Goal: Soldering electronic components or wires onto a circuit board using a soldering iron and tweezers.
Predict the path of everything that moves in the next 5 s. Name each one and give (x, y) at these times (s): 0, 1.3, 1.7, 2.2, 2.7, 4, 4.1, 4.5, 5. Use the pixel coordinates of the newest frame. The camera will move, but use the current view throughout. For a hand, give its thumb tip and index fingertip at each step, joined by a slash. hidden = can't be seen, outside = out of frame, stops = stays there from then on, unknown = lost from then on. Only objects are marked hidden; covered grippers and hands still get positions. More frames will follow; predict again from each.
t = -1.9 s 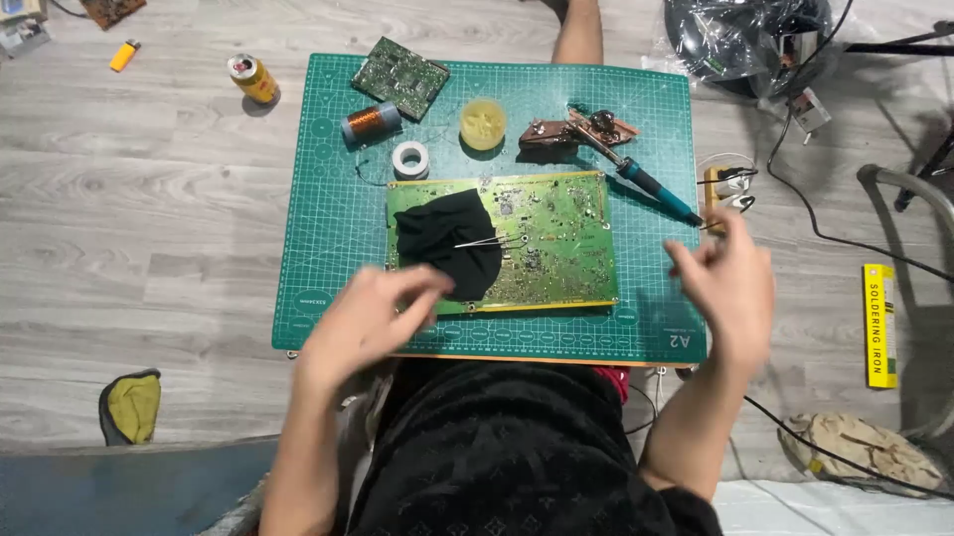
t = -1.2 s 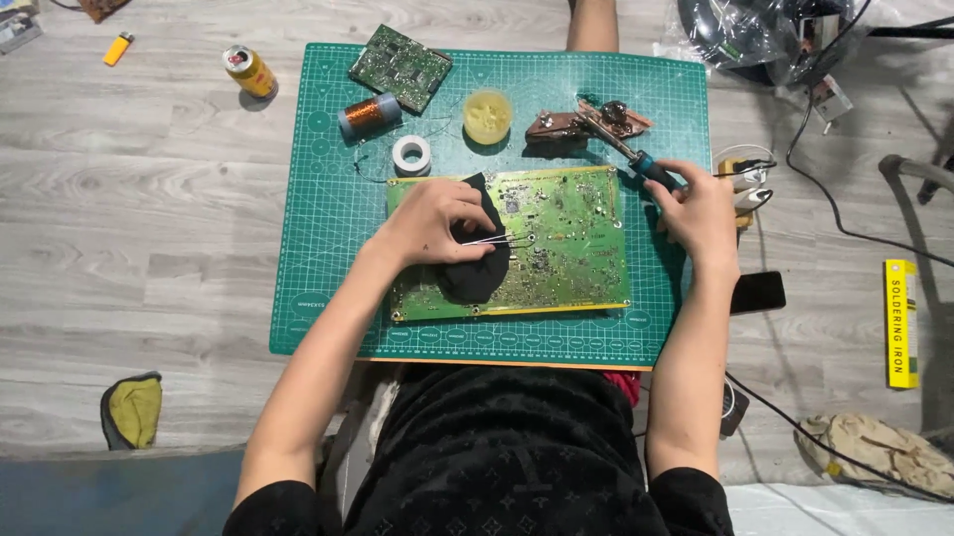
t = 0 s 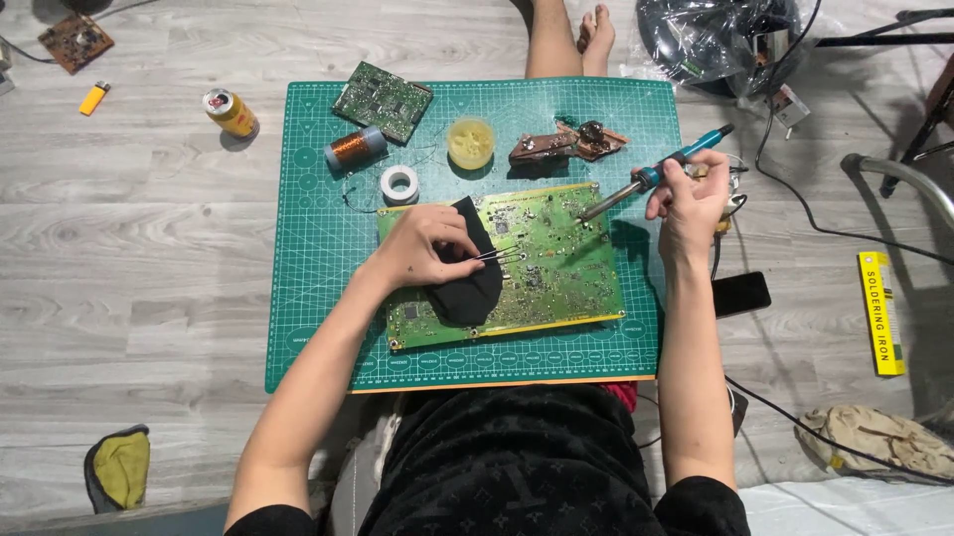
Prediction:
teal soldering iron: (651, 176) (648, 196) (622, 207) stops
right hand: (673, 163)/(695, 154) (688, 165)/(668, 173) (652, 170)/(641, 186) (643, 171)/(633, 188) stops

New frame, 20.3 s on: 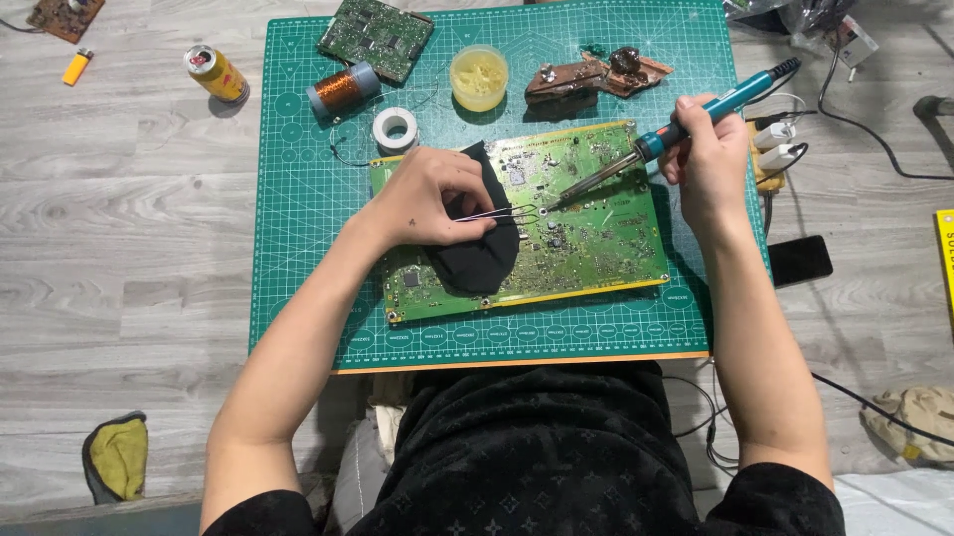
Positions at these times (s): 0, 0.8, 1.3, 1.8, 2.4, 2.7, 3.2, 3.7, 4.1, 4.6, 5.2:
teal soldering iron: (656, 143) (653, 143) (654, 144) (658, 146) (658, 142) (660, 143) (671, 137) (681, 140) (685, 136) (682, 136) (715, 117)
left hand: (484, 222)/(482, 216) (484, 222)/(482, 214) (485, 221)/(481, 213) (483, 223)/(481, 218) (484, 220)/(480, 217) (484, 221)/(480, 218) (483, 221)/(481, 216) (483, 221)/(472, 216) (483, 222)/(468, 190) (489, 219)/(500, 112) (480, 225)/(477, 215)
right hand: (688, 101)/(685, 113) (681, 102)/(679, 118) (685, 105)/(682, 112) (689, 104)/(691, 119) (688, 102)/(688, 119) (693, 101)/(691, 116) (710, 98)/(706, 111) (721, 95)/(713, 116) (727, 95)/(716, 118) (722, 94)/(714, 124) (775, 91)/(758, 104)

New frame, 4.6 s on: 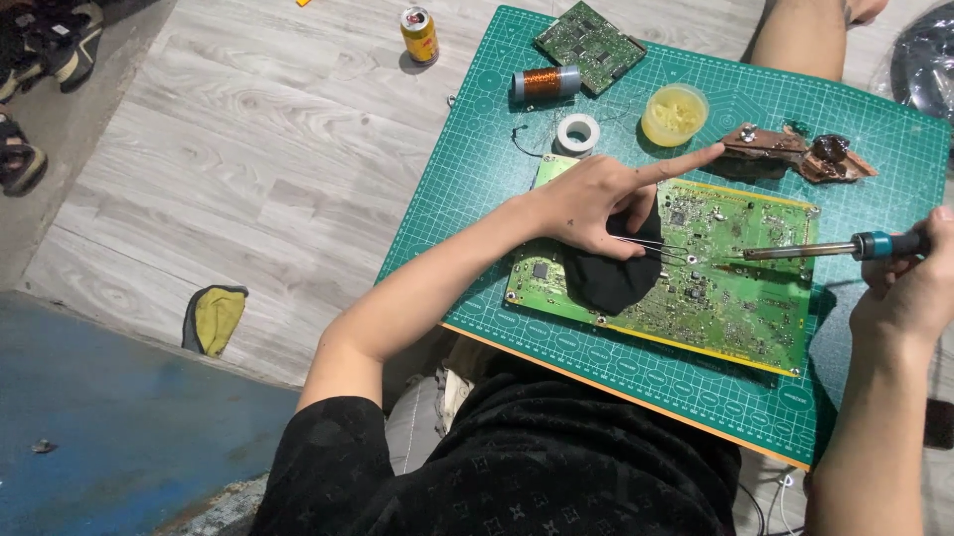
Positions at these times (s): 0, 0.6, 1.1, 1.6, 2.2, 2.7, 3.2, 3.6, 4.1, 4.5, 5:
teal soldering iron: (875, 244) (930, 238) (905, 207) (881, 198) (894, 196) (885, 200) (897, 204) (897, 202) (895, 202) (908, 206) (881, 209)
left hand: (638, 250)/(710, 155) (634, 253)/(636, 243) (633, 253)/(637, 243) (634, 250)/(632, 244) (635, 250)/(629, 241) (633, 251)/(636, 240) (633, 251)/(639, 241) (634, 250)/(640, 239) (634, 248)/(639, 238) (634, 252)/(642, 241) (661, 209)/(626, 223)
right hand: (948, 218)/(923, 244) outside outside/(940, 205) (936, 213)/(918, 206) (953, 217)/(928, 199) (943, 216)/(925, 197) outside/(932, 205) (951, 222)/(935, 202) (947, 220)/(937, 206) outside/(953, 209) (910, 225)/(910, 213)

